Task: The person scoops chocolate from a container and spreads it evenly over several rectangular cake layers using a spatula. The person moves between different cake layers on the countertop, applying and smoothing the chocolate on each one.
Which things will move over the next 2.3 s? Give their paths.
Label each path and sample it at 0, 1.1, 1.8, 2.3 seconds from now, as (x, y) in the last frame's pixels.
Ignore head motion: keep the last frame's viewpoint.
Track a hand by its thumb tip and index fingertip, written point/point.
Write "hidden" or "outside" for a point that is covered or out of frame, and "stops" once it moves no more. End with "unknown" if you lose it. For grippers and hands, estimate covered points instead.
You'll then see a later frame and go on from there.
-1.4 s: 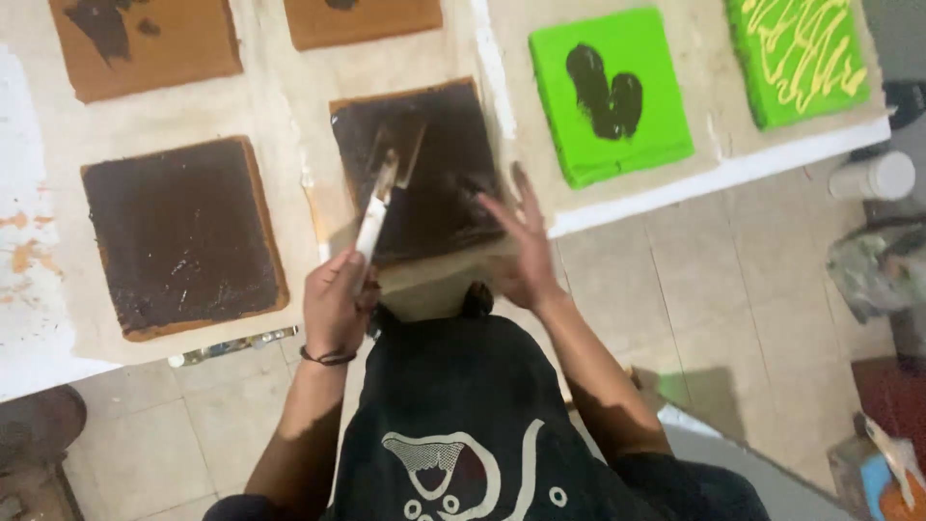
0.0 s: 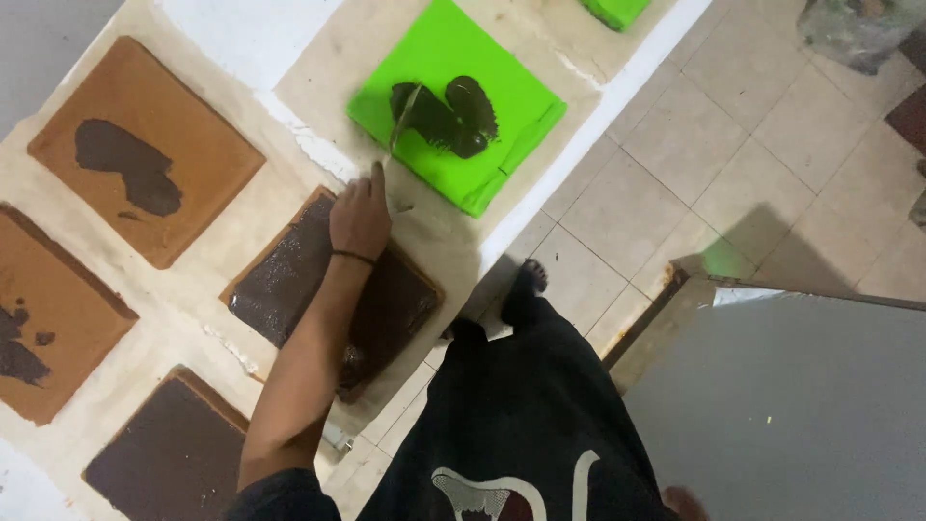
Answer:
metal spatula with white handle: (396, 136) (478, 149) (416, 135) (503, 53)
left hand: (377, 195)/(376, 161) (480, 206)/(476, 192) (455, 186)/(440, 162) (545, 75)/(519, 73)
right hand: (677, 420)/(674, 423) (760, 325)/(754, 327) (752, 111)/(740, 113) (753, 68)/(745, 78)

